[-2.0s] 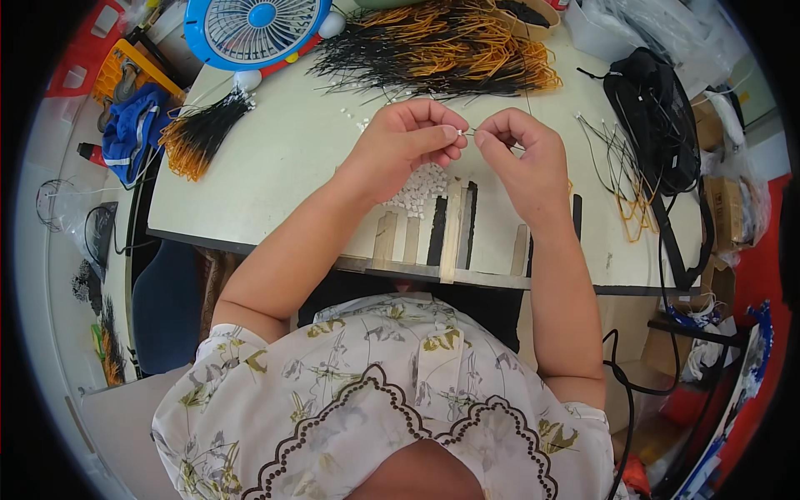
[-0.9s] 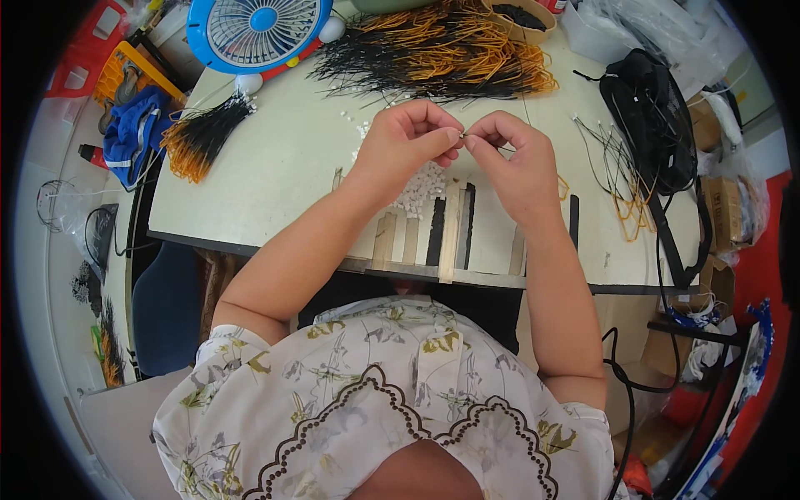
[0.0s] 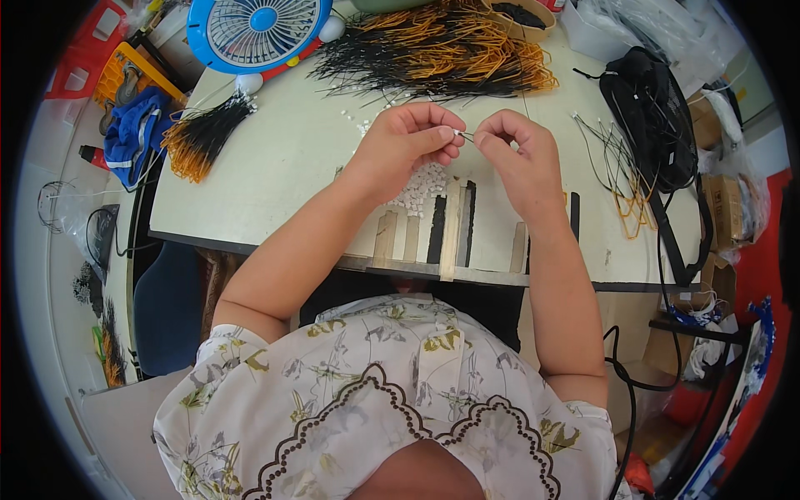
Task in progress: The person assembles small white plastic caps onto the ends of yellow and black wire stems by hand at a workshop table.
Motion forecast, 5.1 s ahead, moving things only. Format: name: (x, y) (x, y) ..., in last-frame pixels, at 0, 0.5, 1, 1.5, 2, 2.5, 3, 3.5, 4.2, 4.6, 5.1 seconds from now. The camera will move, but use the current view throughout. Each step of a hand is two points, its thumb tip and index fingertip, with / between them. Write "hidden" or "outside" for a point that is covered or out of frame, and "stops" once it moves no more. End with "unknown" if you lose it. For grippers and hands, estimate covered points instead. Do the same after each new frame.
black and yellow wire stem: (512, 146) (509, 145) (617, 172) hidden hidden hidden hidden hidden hidden hidden hidden
black and yellow wire stem: hidden hidden hidden hidden (463, 88) (479, 92) (464, 104) (454, 116) (506, 122) (505, 115) (501, 121)
left hand: (449, 131)/(459, 126) (453, 129)/(460, 125) (423, 86)/(429, 81) (410, 20)/(407, 18) (455, 77)/(459, 63) (403, 80)/(409, 84) (437, 113)/(433, 109) (443, 117)/(439, 115) (442, 161)/(438, 159) (436, 146)/(433, 145) (436, 111)/(436, 113)
right hand: (479, 138)/(482, 144) (475, 137)/(481, 140) (619, 154)/(622, 150) (560, 94)/(565, 78) (474, 95)/(478, 84) (546, 104)/(542, 90) (474, 117)/(476, 116) (458, 123)/(457, 119) (473, 124)/(475, 123) (474, 120)/(476, 119) (466, 123)/(469, 119)

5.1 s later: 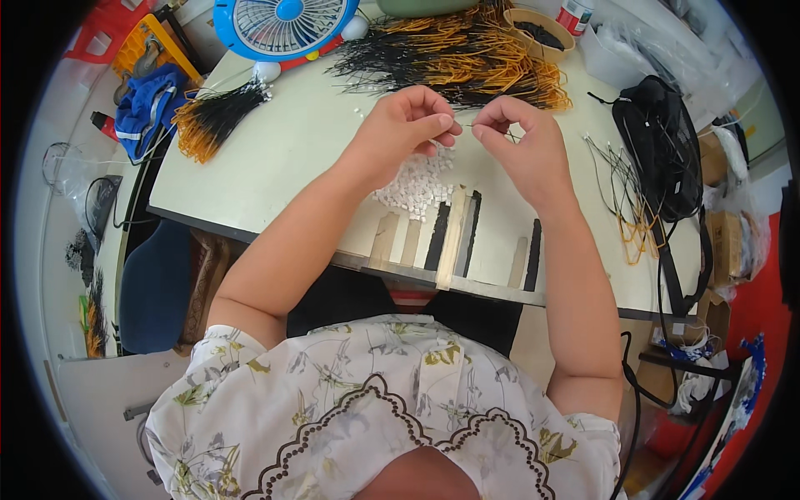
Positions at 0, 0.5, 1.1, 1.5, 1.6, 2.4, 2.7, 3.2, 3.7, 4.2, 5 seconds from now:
black and yellow wire stem: (514, 134) (515, 134) (513, 134) (509, 135) (508, 135) (504, 140) (502, 142) (482, 141) (504, 138) (514, 133) (511, 139)
small white plastic cap: (455, 125) (459, 119) (459, 124) (458, 127) (458, 127) (462, 127) (463, 131) (477, 133) (459, 122) (456, 113) (460, 119)
left hand: (450, 117)/(449, 119) (451, 109)/(452, 115) (453, 118)/(460, 120) (451, 120)/(458, 122) (450, 120)/(457, 123) (456, 122)/(460, 118) (457, 128)/(460, 124) (472, 135)/(474, 127) (456, 123)/(454, 120) (448, 111)/(454, 105) (453, 118)/(462, 114)

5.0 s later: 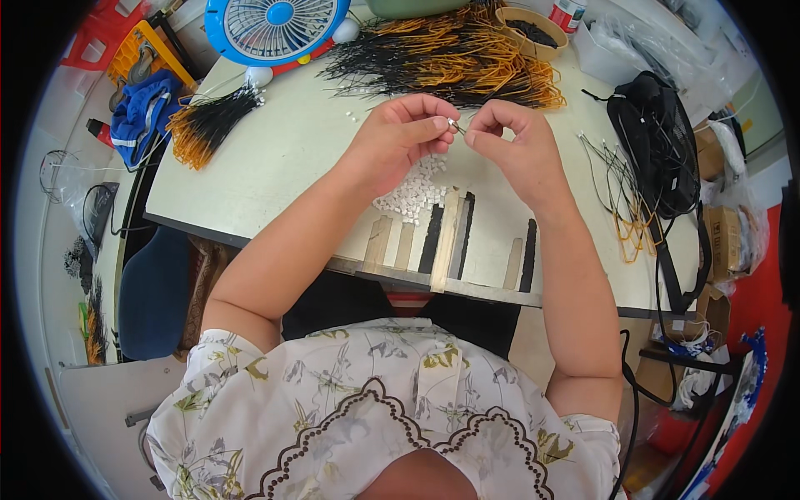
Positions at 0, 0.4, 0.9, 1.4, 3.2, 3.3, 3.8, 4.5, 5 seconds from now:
black and yellow wire stem: (504, 140) (505, 137) (500, 137) (559, 153) hidden hidden hidden hidden hidden
black and yellow wire stem: hidden hidden hidden hidden (530, 150) (540, 171) (479, 126) (504, 138) (513, 136)
small white plastic cap: (451, 121) (452, 123) (456, 127) (493, 121) hidden hidden hidden hidden hidden
left hand: (444, 120)/(453, 116) (447, 121)/(455, 113) (449, 127)/(457, 118) (440, 108)/(442, 100) (482, 105)/(487, 104) (477, 106)/(483, 103) (452, 122)/(445, 119) (438, 154)/(439, 150) (439, 125)/(440, 122)
right hand: (470, 139)/(478, 141) (470, 138)/(476, 139) (467, 136)/(473, 139) (565, 153)/(571, 148) (498, 110)/(501, 100) (494, 110)/(496, 105) (483, 135)/(484, 132) stops

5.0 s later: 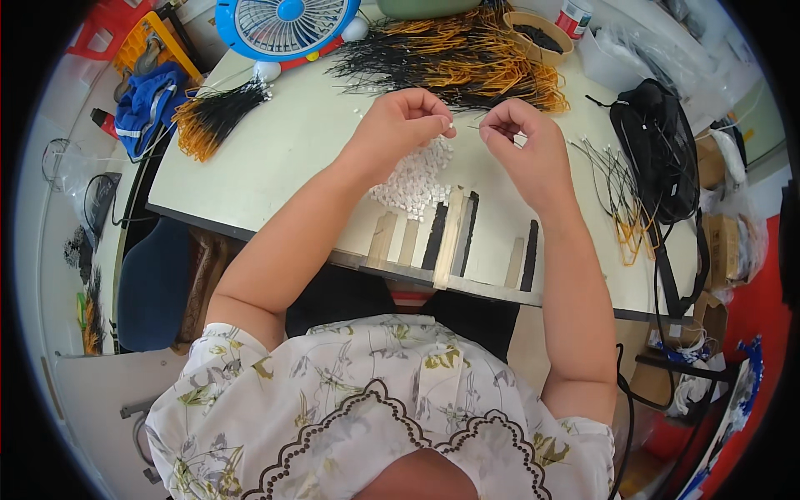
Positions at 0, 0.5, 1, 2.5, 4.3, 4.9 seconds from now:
black and yellow wire stem: (518, 137) (513, 141) (510, 139) (519, 164) (514, 140) (514, 139)
small white plastic cap: (452, 126) (460, 125) (462, 127) (470, 128) (463, 122) (464, 122)
left hand: (446, 124)/(447, 122) (454, 123)/(457, 118) (456, 126)/(458, 119) (460, 131)/(466, 123) (457, 118)/(458, 112) (459, 120)/(456, 115)

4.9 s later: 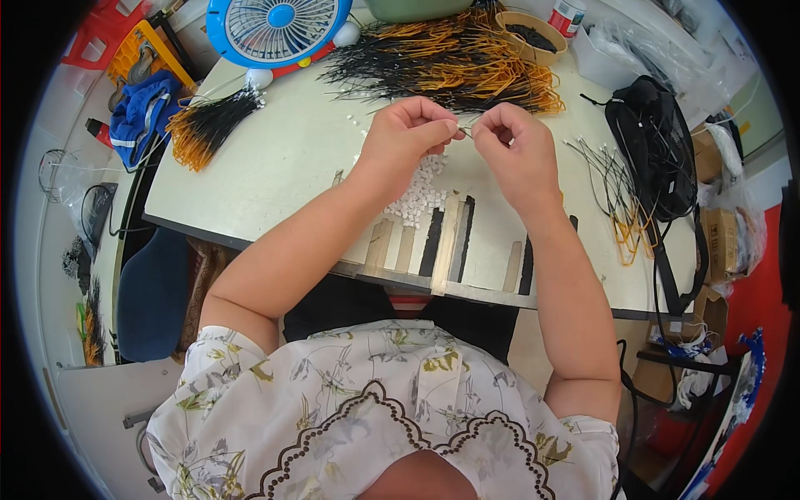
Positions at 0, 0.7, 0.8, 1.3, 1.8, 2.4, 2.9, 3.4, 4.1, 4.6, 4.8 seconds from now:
black and yellow wire stem: (509, 142) (504, 142) (480, 138) (635, 199) hidden hidden hidden hidden hidden hidden hidden
black and yellow wire stem: hidden hidden hidden hidden hidden (542, 97) (499, 196) (501, 156) (510, 108) (480, 143) (478, 137)
small white plastic cap: (458, 126) (458, 128) (435, 113) (655, 127) hidden hidden hidden hidden hidden hidden hidden
left hand: (453, 124)/(450, 120) (453, 125)/(450, 118) (434, 118)/(431, 110) (455, 77)/(454, 73) (499, 52)/(497, 52) (471, 86)/(473, 79) (438, 134)/(438, 131) (457, 126)/(459, 128) (437, 124)/(437, 128) (460, 148)/(462, 149) (449, 139)/(452, 130)
right hand: (476, 129)/(481, 135) (475, 132)/(476, 133) (482, 139)/(486, 139) (631, 182)/(639, 185) (576, 118)/(579, 117) (596, 102)/(596, 96) (524, 138)/(512, 125) (503, 128)/(493, 108) (529, 113)/(527, 95) (478, 148)/(470, 124) (481, 150)/(481, 148)

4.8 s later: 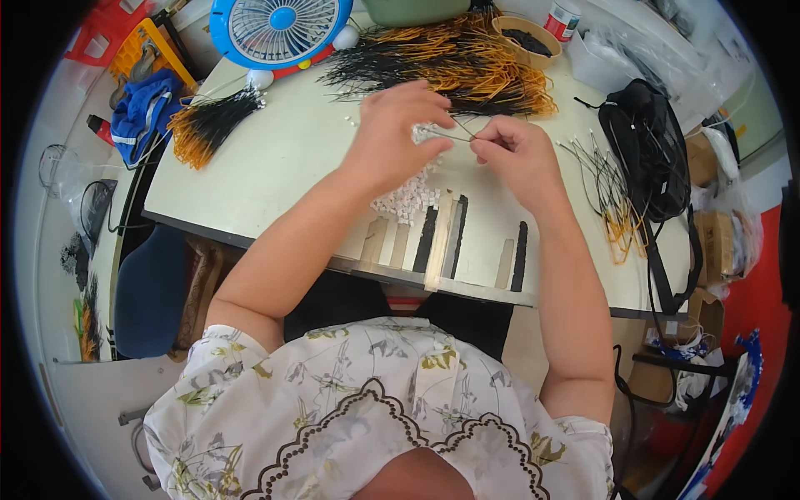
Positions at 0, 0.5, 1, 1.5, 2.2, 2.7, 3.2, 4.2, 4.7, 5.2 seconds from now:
black and yellow wire stem: (472, 139) (474, 143) (467, 135) (503, 141) (511, 147) (505, 144) (503, 146) (498, 144) (494, 145) (491, 168)
left hand: (444, 140)/(447, 131) (433, 135)/(437, 128) (456, 132)/(455, 126) (439, 159)/(439, 157) (447, 131)/(452, 122) (447, 128)/(449, 121) (451, 136)/(450, 131) (448, 128)/(450, 124) stops
right hand: (475, 150)/(475, 149) (477, 149)/(479, 152) (465, 140)/(463, 136) (483, 141)/(486, 143) (475, 145)/(480, 145) (476, 144)/(482, 144) (471, 140)/(476, 144) (480, 139)/(486, 141) (476, 141)/(481, 145) (479, 138)/(470, 131)

